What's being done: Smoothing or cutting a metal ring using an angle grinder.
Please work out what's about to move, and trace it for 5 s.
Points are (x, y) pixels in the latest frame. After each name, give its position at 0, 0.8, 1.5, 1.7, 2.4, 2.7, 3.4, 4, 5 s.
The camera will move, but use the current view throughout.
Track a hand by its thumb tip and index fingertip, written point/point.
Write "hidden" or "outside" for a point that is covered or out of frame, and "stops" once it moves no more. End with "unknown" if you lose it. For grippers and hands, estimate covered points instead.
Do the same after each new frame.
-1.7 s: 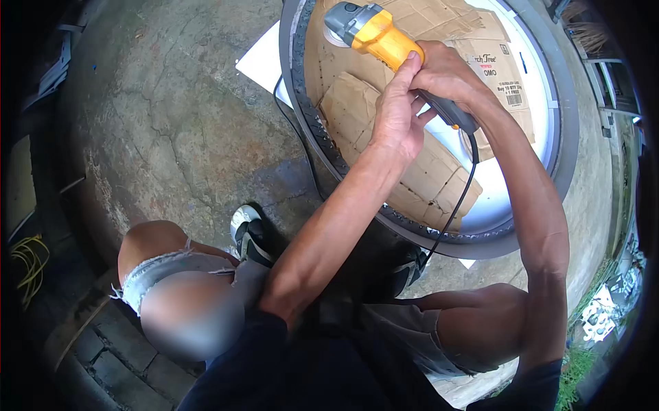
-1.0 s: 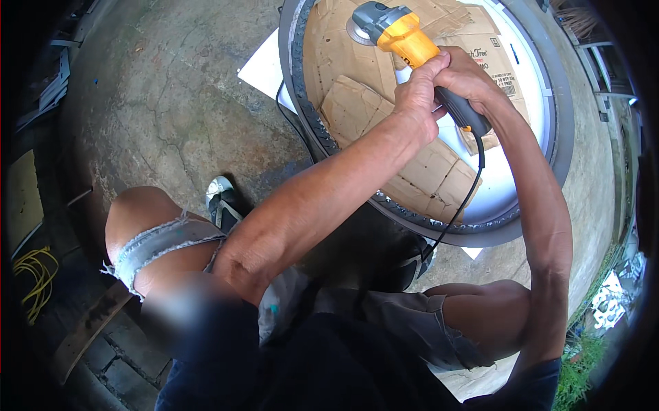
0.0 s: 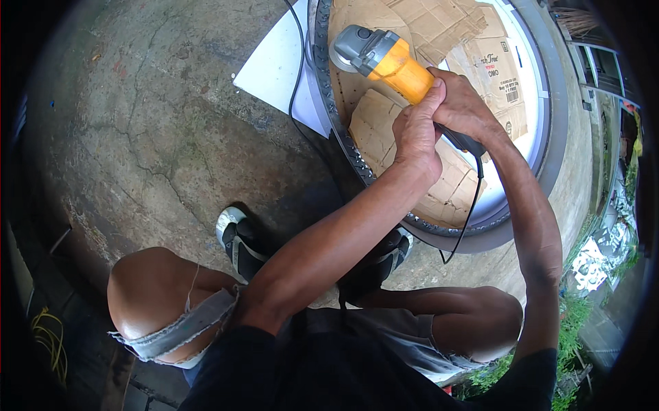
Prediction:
yellow and gray angle grinder: (414, 82) (402, 85) (401, 85) (400, 83) (398, 76) (395, 77) (403, 73) (399, 82) (398, 80)
left hand: (440, 78)/(435, 84) (424, 81)/(422, 87) (422, 82)/(422, 86) (422, 80)/(421, 84) (423, 75)/(421, 81) (421, 75)/(419, 80) (425, 74)/(426, 79) (420, 81)/(417, 84) (422, 79)/(418, 82)
right hand: (427, 101)/(426, 89) (412, 106)/(415, 89) (414, 107)/(414, 88) (414, 106)/(412, 87) (413, 102)/(413, 84) (411, 102)/(411, 82) (417, 99)/(418, 80) (408, 104)/(414, 89) (406, 100)/(413, 87)

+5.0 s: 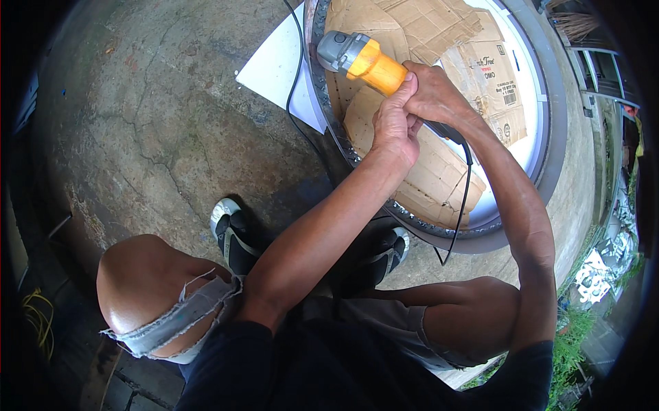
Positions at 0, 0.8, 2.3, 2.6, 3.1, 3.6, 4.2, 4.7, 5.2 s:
left hand: (410, 72)/(409, 78) (410, 70)/(411, 77) (409, 63)/(410, 73) stops
right hand: (397, 96)/(405, 84) (404, 99)/(404, 83) (401, 87)/(401, 75) (401, 87)/(403, 73) stops

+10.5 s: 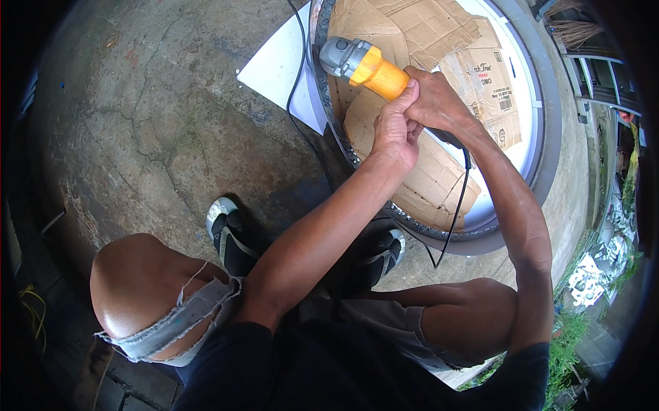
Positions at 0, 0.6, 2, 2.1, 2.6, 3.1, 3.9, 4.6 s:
yellow and gray angle grinder: (391, 82) (391, 82) (387, 63) stops
left hand: (411, 80)/(413, 87) (412, 79)/(414, 85) (404, 56)/(409, 67) (406, 58)/(408, 69) stops
right hand: (400, 102)/(407, 89) (401, 102)/(409, 89) (398, 78)/(404, 71) (397, 78)/(402, 71) (400, 81)/(402, 74) stops

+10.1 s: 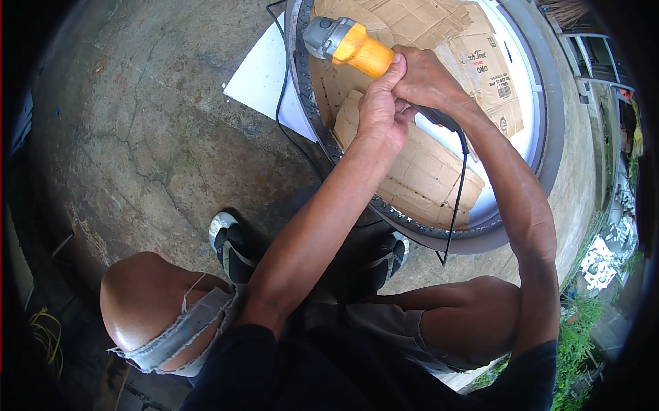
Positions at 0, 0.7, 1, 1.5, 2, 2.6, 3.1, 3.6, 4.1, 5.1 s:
yellow and gray angle grinder: (376, 60) (436, 61) (433, 61) (450, 65) (392, 50) (370, 56) stops
left hand: (398, 53)/(401, 64) (468, 68)/(445, 72) (469, 73)/(447, 75) (475, 70)/(463, 75) (416, 45)/(411, 56) (390, 45)/(393, 60) stops
right hand: (390, 82)/(393, 67) (444, 86)/(442, 76) (441, 91)/(437, 80) (446, 102)/(447, 77) (401, 72)/(405, 60) (387, 74)/(389, 66) stops

